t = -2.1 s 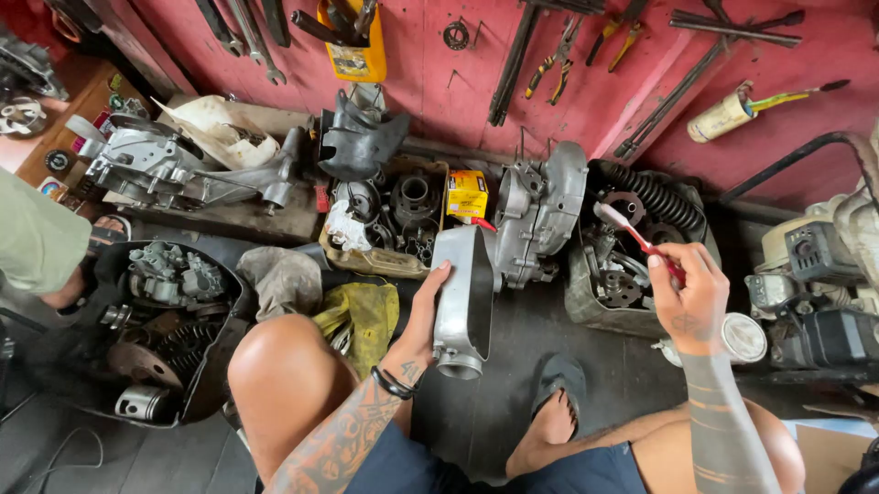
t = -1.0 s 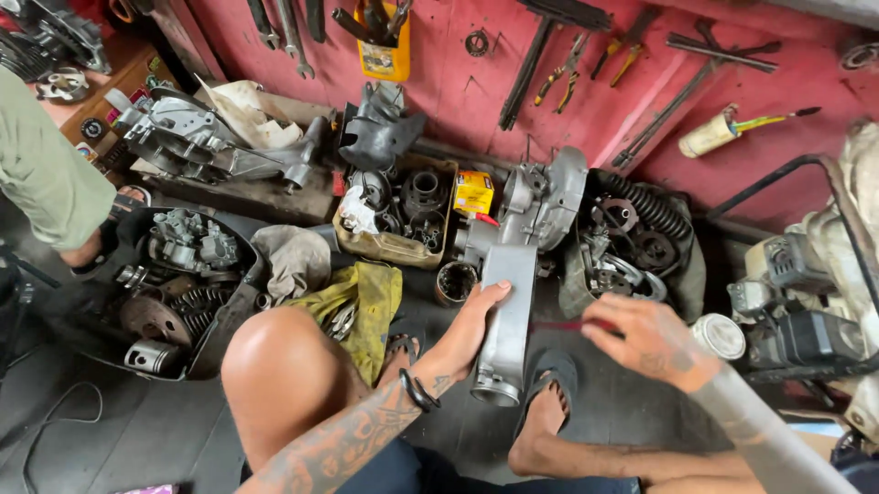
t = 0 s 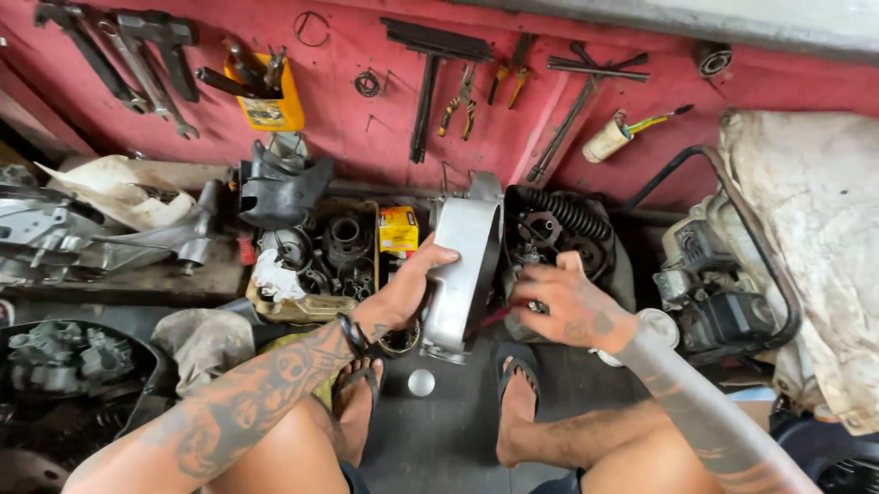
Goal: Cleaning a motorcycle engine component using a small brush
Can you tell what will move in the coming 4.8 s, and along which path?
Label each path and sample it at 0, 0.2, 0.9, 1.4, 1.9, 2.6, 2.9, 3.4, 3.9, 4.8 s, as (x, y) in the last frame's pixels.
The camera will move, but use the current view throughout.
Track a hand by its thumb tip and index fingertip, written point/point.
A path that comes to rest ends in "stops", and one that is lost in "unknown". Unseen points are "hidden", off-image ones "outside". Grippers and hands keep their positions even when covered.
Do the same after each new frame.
red-handled toothbrush: (500, 314) (506, 281) (508, 266) (506, 292) (518, 274) (508, 303) (503, 303) (511, 291) (521, 264) (522, 264)
left hand: (459, 248)/(462, 241) (439, 240)/(449, 250) (459, 235)/(468, 251) (454, 224)/(465, 243) (460, 229)/(468, 247) (464, 230)/(469, 250) (459, 228)/(465, 247) (451, 231)/(461, 250) stops
right hand: (504, 317)/(513, 310) (521, 279)/(531, 281) (525, 262)/(534, 259) (524, 288)/(531, 284) (538, 272)/(544, 272) (523, 301)/(533, 301) (525, 302)/(531, 298) (533, 292)/(542, 286) (552, 266)/(554, 261) (547, 267)/(550, 266)

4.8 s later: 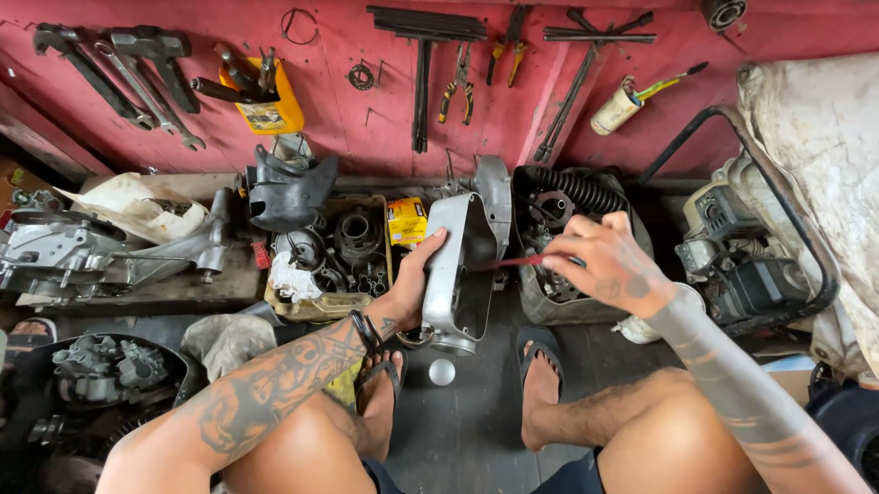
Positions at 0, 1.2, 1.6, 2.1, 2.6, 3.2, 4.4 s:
silver metal engine housing: (459, 272) (454, 274) (456, 275) (453, 278) (447, 275) (437, 271) (432, 270)
red-handled toothbrush: (522, 261) (514, 282) (512, 288) (509, 301) (505, 299) (516, 271) (600, 186)
left hand: (444, 232)/(454, 246) (446, 231)/(451, 244) (445, 231)/(448, 245) (446, 232)/(449, 244) (438, 229)/(440, 241) (415, 232)/(446, 242) (404, 231)/(436, 240)
right hand: (548, 262)/(551, 260) (531, 281)/(537, 284) (531, 285)/(537, 290) (530, 303)/(535, 301) (520, 297)/(528, 301) (545, 273)/(546, 272) (627, 212)/(614, 218)

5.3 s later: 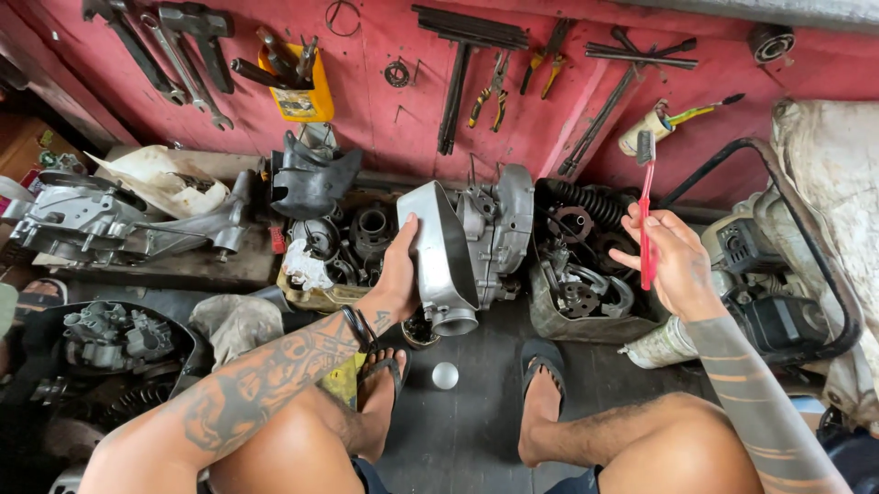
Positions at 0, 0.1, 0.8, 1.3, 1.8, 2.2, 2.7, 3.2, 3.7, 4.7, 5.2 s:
silver metal engine housing: (439, 257) (438, 256) (451, 284) stops
red-handled toothbrush: (646, 209) (614, 224) (520, 297) (516, 321) (513, 320) (530, 285) (524, 291) (517, 296) (518, 295) (523, 294) (519, 305)
left hand: (418, 206)/(419, 220) (421, 203)/(421, 218) (459, 228)/(459, 237) stops
right hand: (651, 220)/(638, 228) (622, 230)/(608, 238) (545, 297)/(537, 297) (542, 321)/(532, 324) (537, 321)/(529, 324) (554, 288)/(546, 289) (546, 294)/(540, 297) (535, 298)/(532, 307) (537, 301)/(536, 304) (542, 296)/(542, 303) (535, 308)/(537, 312)

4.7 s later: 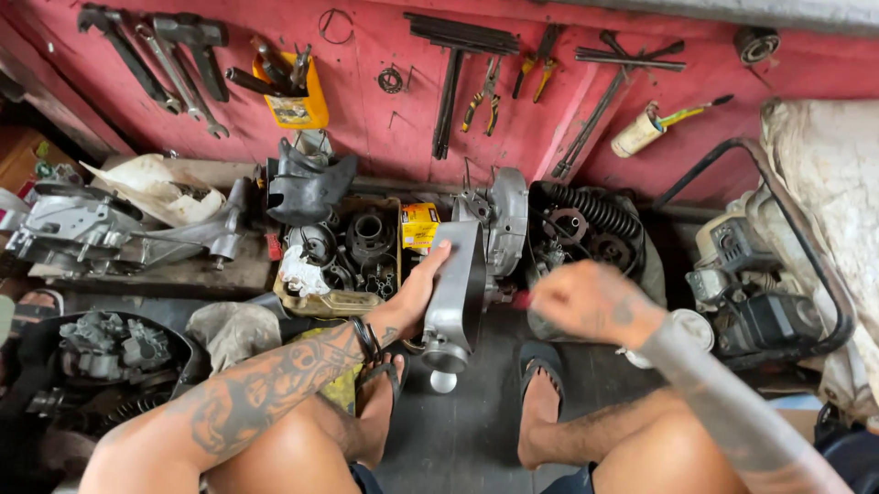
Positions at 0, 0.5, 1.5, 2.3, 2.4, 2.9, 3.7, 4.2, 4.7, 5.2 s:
silver metal engine housing: (455, 294) (452, 295) (456, 300) (456, 301) (457, 303) (457, 308) (455, 308) (456, 313) (457, 309) (463, 306)
red-handled toothbrush: (519, 299) (516, 311) (509, 335) (506, 336) (532, 292) (512, 325) (511, 331) (510, 330) (527, 303) (528, 300)
left hand: (463, 237)/(459, 246) (460, 238)/(457, 249) (461, 247)/(459, 252) (464, 251)/(461, 254) (464, 247)/(460, 253) (466, 254)/(461, 260) (474, 259)/(468, 263) (475, 260)/(472, 266) (470, 258)/(470, 262) (474, 254)/(472, 256)
right hand: (538, 301)/(538, 307) (531, 313)/(534, 317) (529, 335)/(534, 344) (522, 337)/(537, 340) (545, 293)/(560, 306) (532, 325)/(535, 327) (530, 333)/(529, 336) (530, 330)/(538, 336) (550, 308)/(547, 312) (548, 299)/(547, 309)

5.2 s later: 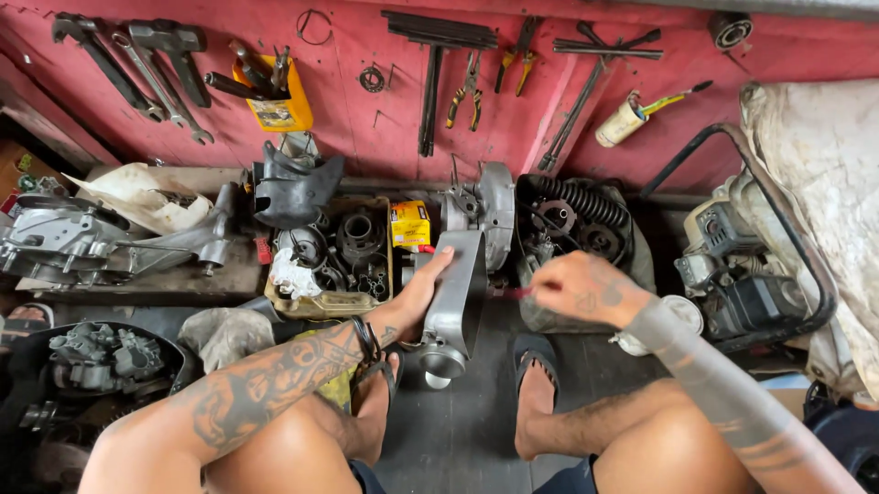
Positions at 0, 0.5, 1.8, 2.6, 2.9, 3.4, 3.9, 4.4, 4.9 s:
red-handled toothbrush: (519, 292) (503, 320) (507, 318) (513, 319) (513, 331) (517, 326) (528, 298) (532, 285) (530, 287)
left hand: (463, 248)/(462, 251) (458, 243)/(454, 252) (447, 242)/(453, 257) (454, 240)/(455, 253) (451, 240)/(454, 252) (444, 240)/(448, 253) (441, 241)/(446, 253) (441, 237)/(444, 252) (445, 234)/(445, 248)
right hand: (538, 290)/(538, 300) (520, 320)/(526, 320) (524, 321)/(534, 323) (529, 322)/(538, 323) (530, 332)/(535, 331) (536, 330)/(543, 328) (551, 304)/(552, 306) (555, 288)/(557, 293) (555, 292)/(555, 295)

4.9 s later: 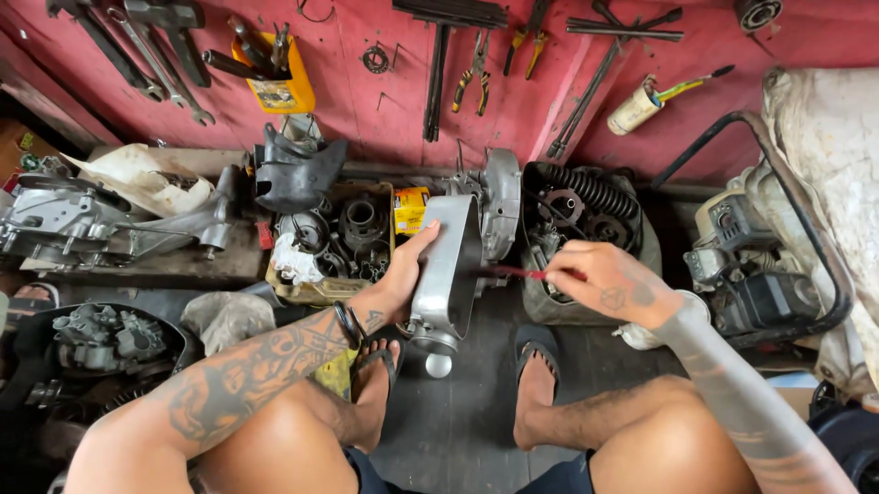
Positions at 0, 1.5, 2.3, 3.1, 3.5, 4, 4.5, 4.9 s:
silver metal engine housing: (446, 270) (447, 285) (453, 282) (465, 286) (465, 290) (485, 304) (488, 300) (509, 312)
red-handled toothbrush: (530, 274) (521, 277) (498, 283) (507, 303) (543, 259) (570, 235) (576, 221) (565, 234)
left hand: (442, 219)/(444, 233) (450, 226)/(456, 242) (453, 224)/(461, 244) (464, 236)/(465, 254) (467, 229)/(473, 253) (471, 248)/(483, 282) (467, 250)/(491, 282) (488, 249)/(504, 286)
right hand: (556, 280)/(556, 283) (537, 286)/(533, 281) (517, 276)/(520, 270) (526, 302)/(526, 294) (563, 258)/(561, 251) (588, 233)/(584, 226) (593, 221)/(589, 212) (578, 233)/(576, 228)

